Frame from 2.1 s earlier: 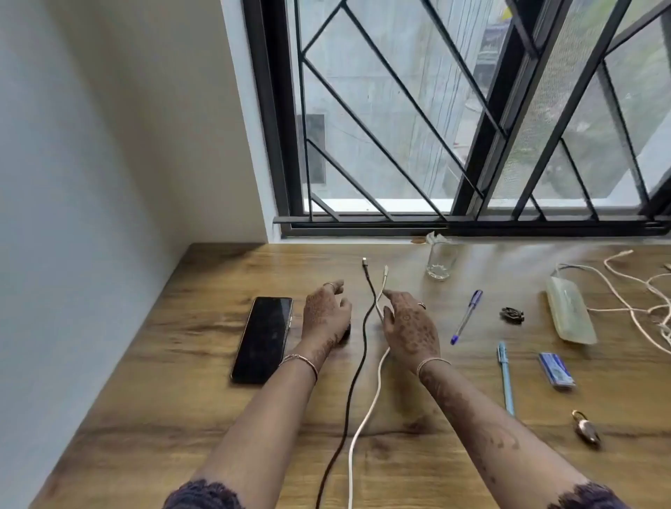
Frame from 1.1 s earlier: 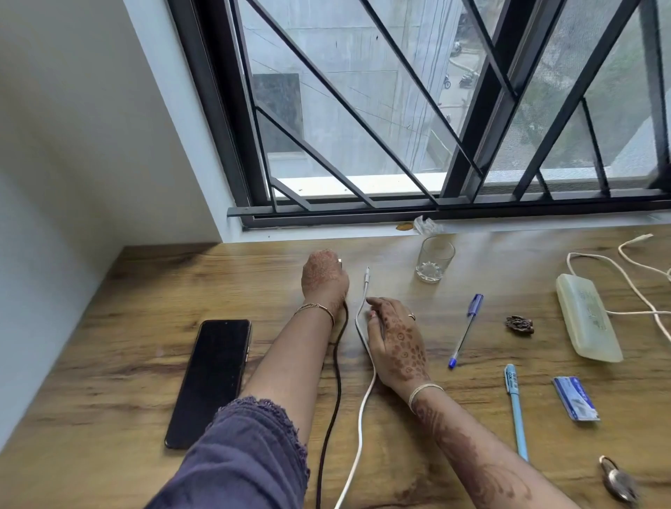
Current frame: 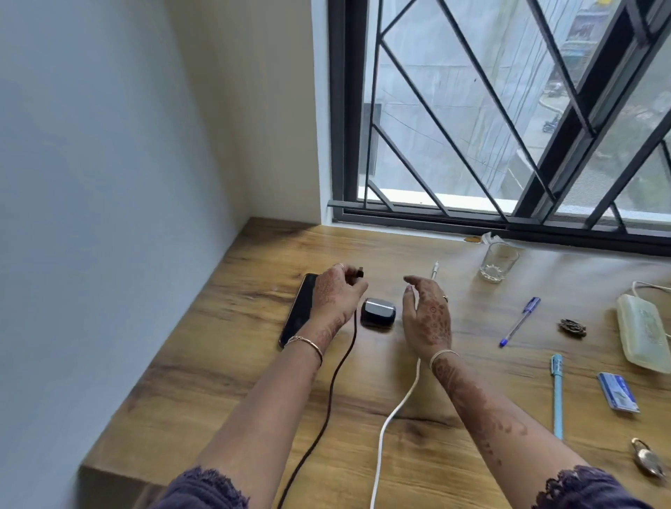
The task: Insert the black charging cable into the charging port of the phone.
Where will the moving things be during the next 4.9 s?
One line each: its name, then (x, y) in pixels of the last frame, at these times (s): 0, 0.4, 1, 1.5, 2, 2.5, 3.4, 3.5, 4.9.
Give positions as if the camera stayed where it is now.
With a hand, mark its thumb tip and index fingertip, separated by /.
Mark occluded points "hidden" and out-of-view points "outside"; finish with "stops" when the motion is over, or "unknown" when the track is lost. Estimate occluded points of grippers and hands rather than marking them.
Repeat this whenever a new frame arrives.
black smartphone: (301, 309) (301, 309) (312, 314) (313, 307) (310, 309) stops
black charging cable: (330, 399) (298, 391) (285, 408) (271, 416) (281, 441) (290, 438) (290, 424) stops
left hand: (363, 279)/(356, 271) (307, 327)/(300, 319) (288, 341)/(287, 340) (287, 339)/(289, 338) (296, 362)/(295, 358) (306, 358)/(303, 358) (306, 355)/(282, 351) (306, 354)/(283, 350) (309, 350)/(300, 360)
right hand: (406, 289)/(400, 279) (338, 305)/(336, 293) (330, 330)/(325, 314) (309, 316)/(314, 318) (320, 318)/(319, 321) (318, 320)/(313, 325) (314, 322)/(317, 324) (315, 322)/(318, 325) (326, 328)/(327, 324)

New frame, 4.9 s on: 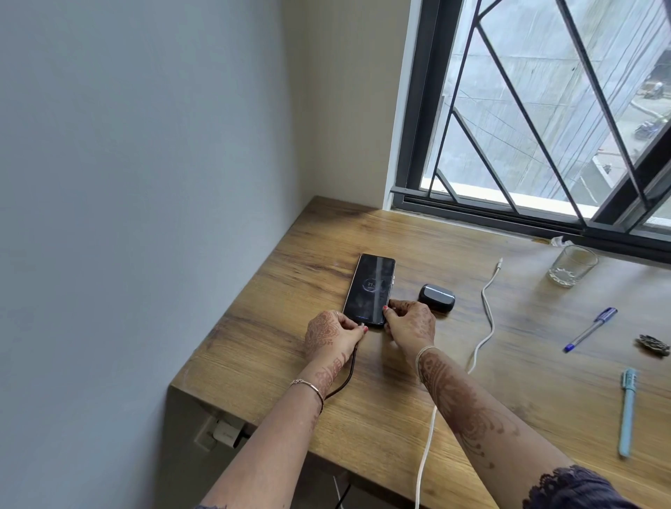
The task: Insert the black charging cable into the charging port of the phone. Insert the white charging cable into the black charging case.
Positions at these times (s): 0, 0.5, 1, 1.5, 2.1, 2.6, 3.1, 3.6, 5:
black charging cable: (337, 391) (336, 393) (335, 394) (333, 393) (338, 389) (347, 353) stops
white charging cable: (434, 411) (434, 411) (434, 411) (434, 411) (434, 411) (434, 411) (462, 366) (455, 354) (424, 399)
left hand: (368, 323)/(358, 330) (367, 325)/(356, 327) (367, 327)/(355, 325) (367, 327)/(356, 326) (375, 319)/(367, 318) (464, 289)/(464, 288) (505, 277)/(489, 263) (512, 260)/(506, 261) (437, 314)/(432, 316)
right hand: (384, 306)/(384, 303) (381, 309)/(383, 308) (381, 309)/(382, 308) (383, 311)/(383, 311) (401, 302)/(399, 305) (508, 306)/(503, 309) (524, 307)/(517, 306) (526, 306)/(520, 305) (436, 312)/(440, 293)

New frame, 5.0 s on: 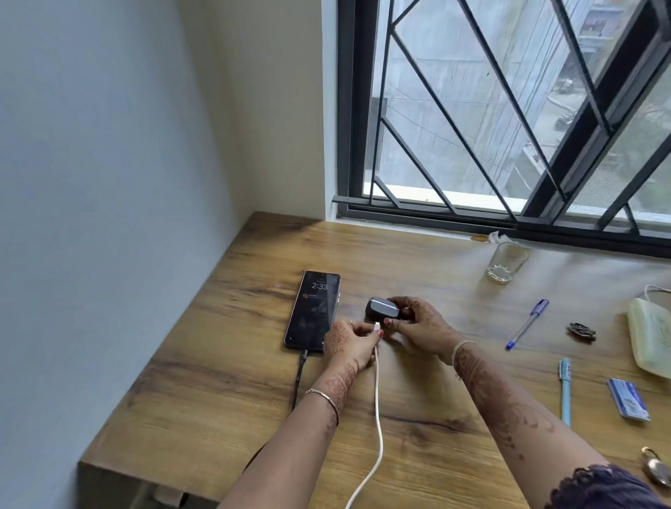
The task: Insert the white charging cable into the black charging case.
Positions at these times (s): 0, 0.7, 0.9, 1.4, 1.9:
white charging cable: (377, 422) (379, 426) (378, 428) (379, 430) (383, 436)
left hand: (383, 329)/(378, 332) (385, 328)/(381, 330) (385, 328)/(379, 330) (387, 329)/(367, 325) (390, 328)/(371, 325)

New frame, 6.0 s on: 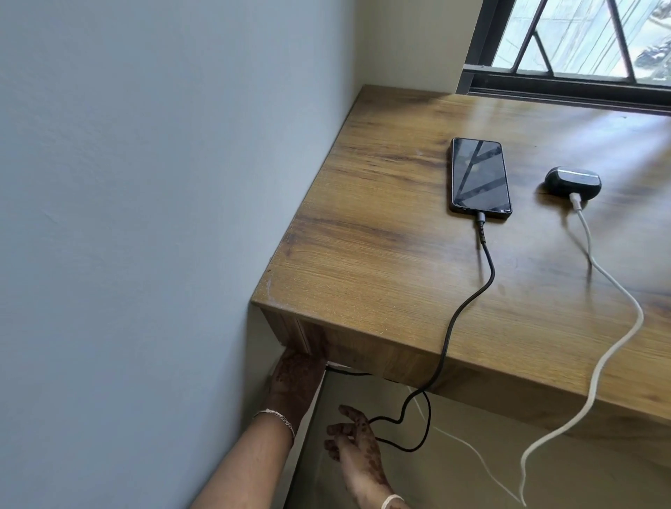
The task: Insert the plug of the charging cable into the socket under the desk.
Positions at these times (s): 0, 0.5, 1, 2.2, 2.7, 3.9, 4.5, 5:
black smartphone: (480, 177) (480, 177) (480, 177) (480, 177) (480, 177) (493, 164) (495, 159) (498, 157)
right hand: (334, 437)/(335, 412) (337, 435)/(337, 411) (341, 435)/(342, 410) (490, 277)/(481, 252) (533, 194)/(521, 178) (517, 182)/(517, 172) (522, 178)/(521, 169) (524, 176)/(523, 166)

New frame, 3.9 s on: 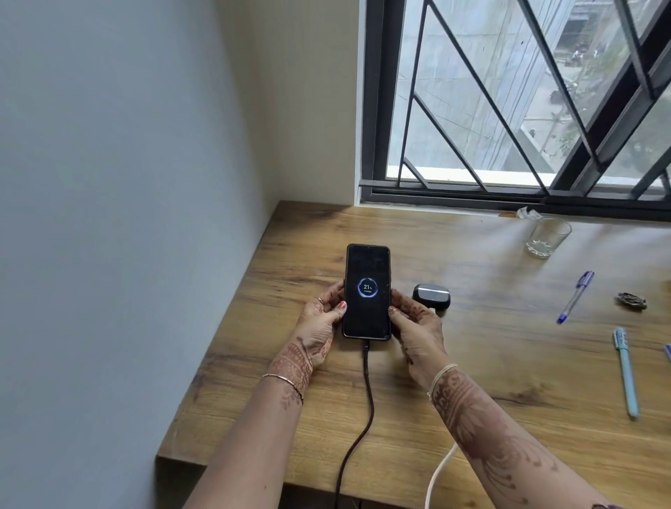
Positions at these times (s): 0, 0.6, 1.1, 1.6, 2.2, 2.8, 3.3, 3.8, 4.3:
left hand: (347, 309)/(351, 285) (347, 306)/(351, 283) (348, 304)/(354, 280) (348, 304)/(354, 281) (346, 306)/(349, 285) (344, 306)/(347, 288) (342, 307)/(343, 290) (347, 298)/(340, 282) (419, 303)/(419, 287)
right hand: (384, 308)/(387, 295) (385, 307)/(387, 295) (386, 306)/(388, 294) (384, 306)/(388, 293) (383, 306)/(389, 295) (388, 308)/(389, 296) (385, 308)/(387, 299) (393, 301)/(397, 295) (458, 304)/(462, 299)

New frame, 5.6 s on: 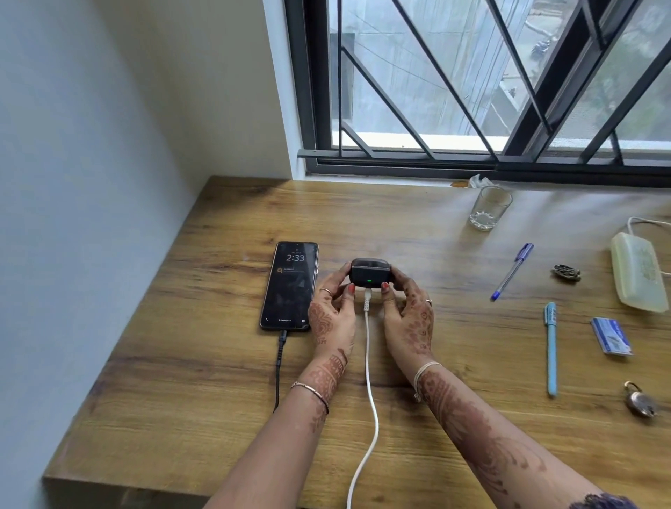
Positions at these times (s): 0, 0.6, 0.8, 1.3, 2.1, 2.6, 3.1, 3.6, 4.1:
black earbud charging case: (370, 273) (372, 273) (373, 273) (371, 274) (372, 274) (371, 278) (366, 283) (371, 288) (371, 288)
left hand: (353, 285)/(351, 262) (351, 287)/(353, 262) (351, 286)/(354, 261) (353, 286)/(352, 263) (353, 288)/(351, 267) (359, 286)/(352, 270) (353, 287)/(348, 274) (385, 275)/(380, 252) outside/(656, 284)
right hand: (385, 286)/(388, 264) (387, 286)/(391, 265) (387, 286)/(392, 264) (385, 286)/(391, 263) (388, 286)/(394, 263) (388, 290)/(390, 270) (382, 294)/(385, 274) (416, 287)/(430, 257) outside

